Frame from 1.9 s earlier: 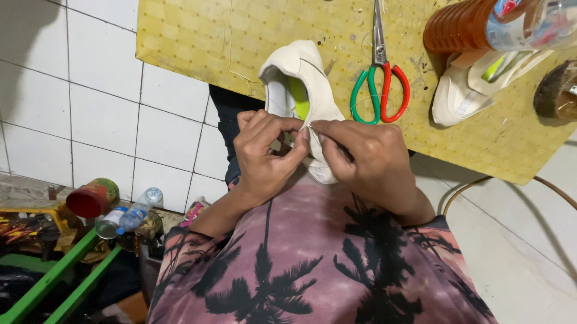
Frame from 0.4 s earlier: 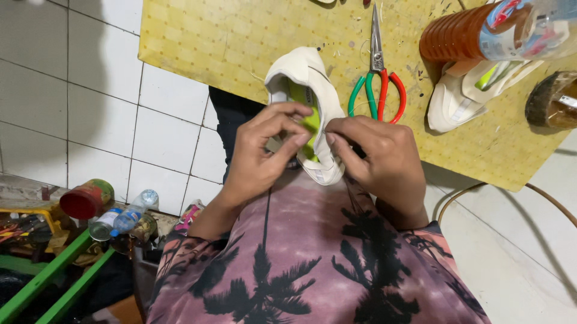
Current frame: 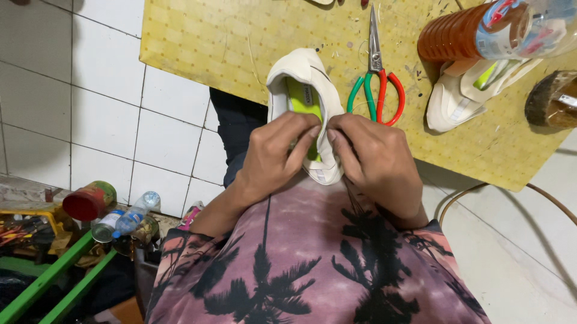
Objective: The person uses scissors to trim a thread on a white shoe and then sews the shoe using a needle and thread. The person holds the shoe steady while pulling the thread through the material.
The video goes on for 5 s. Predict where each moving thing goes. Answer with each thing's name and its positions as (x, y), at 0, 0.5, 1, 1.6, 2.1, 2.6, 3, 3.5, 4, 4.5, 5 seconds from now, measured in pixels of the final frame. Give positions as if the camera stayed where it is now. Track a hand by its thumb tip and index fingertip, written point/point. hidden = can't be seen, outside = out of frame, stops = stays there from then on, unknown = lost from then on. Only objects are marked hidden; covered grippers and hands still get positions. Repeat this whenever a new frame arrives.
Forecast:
sewing needle with thread: (325, 129) (339, 138) (327, 167) (325, 143) (322, 121) (314, 135) (311, 133) (309, 131) (319, 131) (329, 131) (306, 128)
left hand: (316, 133)/(319, 131) (317, 128)/(320, 122) (314, 124)/(329, 117) (301, 123)/(306, 138) (274, 130)/(277, 150) (310, 129)/(312, 122) (310, 128)/(310, 132) (309, 129)/(306, 132) (305, 128)/(303, 126) (300, 130)/(301, 130) (299, 129)/(300, 129)
right hand: (332, 137)/(332, 138) (348, 135)/(343, 141) (332, 179)/(335, 134) (343, 150)/(344, 118) (323, 129)/(326, 120) (324, 145)/(320, 141) (320, 141)/(315, 139) (318, 139)/(311, 138) (366, 134)/(354, 112) (344, 152)/(330, 137) (321, 138)/(307, 134)

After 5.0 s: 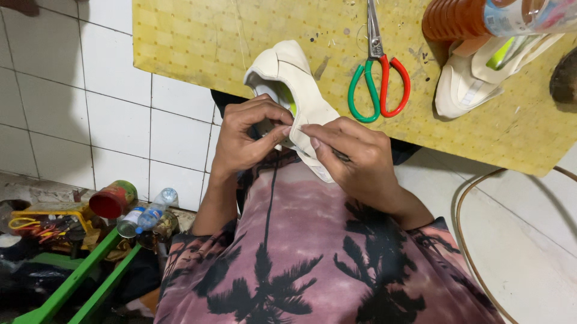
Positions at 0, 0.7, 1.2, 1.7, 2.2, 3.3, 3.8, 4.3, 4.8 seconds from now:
white shoe with lime insole: (298, 106) (298, 105) (297, 106) (297, 106) (301, 109) (310, 116) stops
sewing needle with thread: (299, 129) (298, 128) (300, 128) (301, 128) (308, 130) (327, 126) (330, 127) (346, 137) (325, 154)
left hand: (293, 129)/(295, 129) (294, 129)/(294, 130) (297, 129)/(297, 131) (298, 129)/(297, 130) (304, 132)/(306, 133) (299, 141)/(302, 151) (320, 136)/(327, 131) (316, 129)/(323, 131) (321, 132)/(320, 134)
right hand: (316, 138)/(301, 135) (318, 136)/(303, 134) (322, 136)/(306, 137) (323, 135)/(306, 137) (328, 139)/(313, 139) (342, 136)/(328, 132) (340, 135)/(331, 132) (356, 140)/(350, 146) (335, 160)/(323, 150)

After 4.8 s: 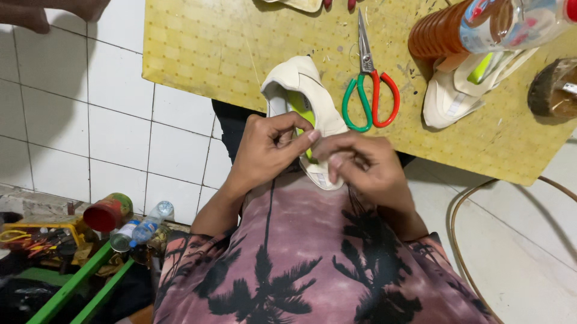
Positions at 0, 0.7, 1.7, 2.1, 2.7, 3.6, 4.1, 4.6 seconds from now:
white shoe with lime insole: (307, 119) (305, 120) (299, 115) (299, 116) (294, 112) (294, 111) (298, 115) (297, 117)
sewing needle with thread: (319, 157) hidden (303, 148) (301, 149) (296, 154) (294, 156) (296, 144) (294, 141)
left hand: (315, 136)/(314, 139) (295, 135)/(274, 152) (298, 148)/(297, 137) (300, 147)/(299, 148) (300, 137)/(291, 148) (295, 150)/(293, 145) (292, 138)/(289, 136) (293, 138)/(291, 135)
right hand: (328, 162)/(316, 153) (358, 140)/(364, 104) (311, 154)/(306, 151) (310, 157)/(305, 154) (304, 160)/(297, 158) (304, 163)/(296, 160) (305, 151)/(299, 147) (303, 150)/(298, 146)

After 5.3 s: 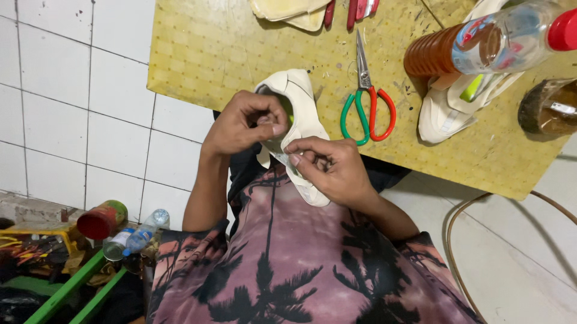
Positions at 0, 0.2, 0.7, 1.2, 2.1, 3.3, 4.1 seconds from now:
sewing needle with thread: (284, 152) (287, 152) (286, 156) (294, 155) (305, 142) (299, 141) (299, 145)
left hand: (289, 135)/(286, 136) (303, 136)/(290, 144) (294, 120)/(292, 139) (292, 147)/(287, 138) (300, 146)/(295, 144) (299, 148)/(297, 149) (301, 151)/(297, 160)
right hand: (295, 161)/(288, 156) (295, 163)/(291, 160) (295, 164)/(285, 163) (301, 163)/(295, 161) (320, 161)/(307, 153) (317, 153)/(306, 153) (318, 158)/(291, 130)

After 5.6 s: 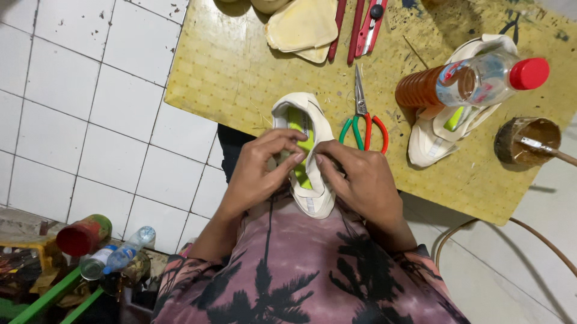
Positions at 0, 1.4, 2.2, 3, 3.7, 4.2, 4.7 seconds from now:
sewing needle with thread: (314, 153) (326, 158) hidden (313, 156) (311, 159) (306, 159) (345, 144)
left hand: (306, 160)/(307, 159) (302, 154)/(314, 149) (289, 150)/(296, 168) (305, 154)/(311, 145) (307, 158)/(310, 153) (304, 160)/(306, 156) (298, 155)/(295, 151)
right hand: (320, 164)/(315, 158) (340, 162)/(334, 165) (359, 164)/(352, 137) (318, 164)/(315, 161) (315, 164)/(311, 161) (312, 168)/(310, 163) (348, 151)/(346, 130)

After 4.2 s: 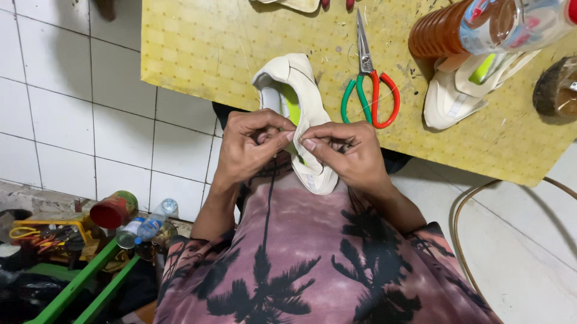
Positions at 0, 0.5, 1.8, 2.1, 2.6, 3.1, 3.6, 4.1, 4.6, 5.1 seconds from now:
sewing needle with thread: (299, 139) (341, 119) (292, 133) (292, 134) (292, 135) (293, 137) (296, 138) (294, 139) (297, 140) (304, 136)
left hand: (296, 140)/(298, 136) (289, 135)/(285, 131) (291, 139)/(287, 141) (291, 139)/(288, 142) (293, 142)/(290, 144) (293, 144)/(288, 146) (296, 146)/(288, 155) (293, 147)/(289, 153) (296, 148)/(295, 148) (263, 145)/(270, 150)
right hand: (307, 148)/(304, 143) (344, 129)/(343, 102) (307, 145)/(293, 139) (307, 145)/(293, 142) (311, 144)/(298, 148) (313, 146)/(282, 125) (305, 145)/(296, 138) (299, 145)/(295, 135) (303, 144)/(293, 133) (311, 143)/(307, 141)

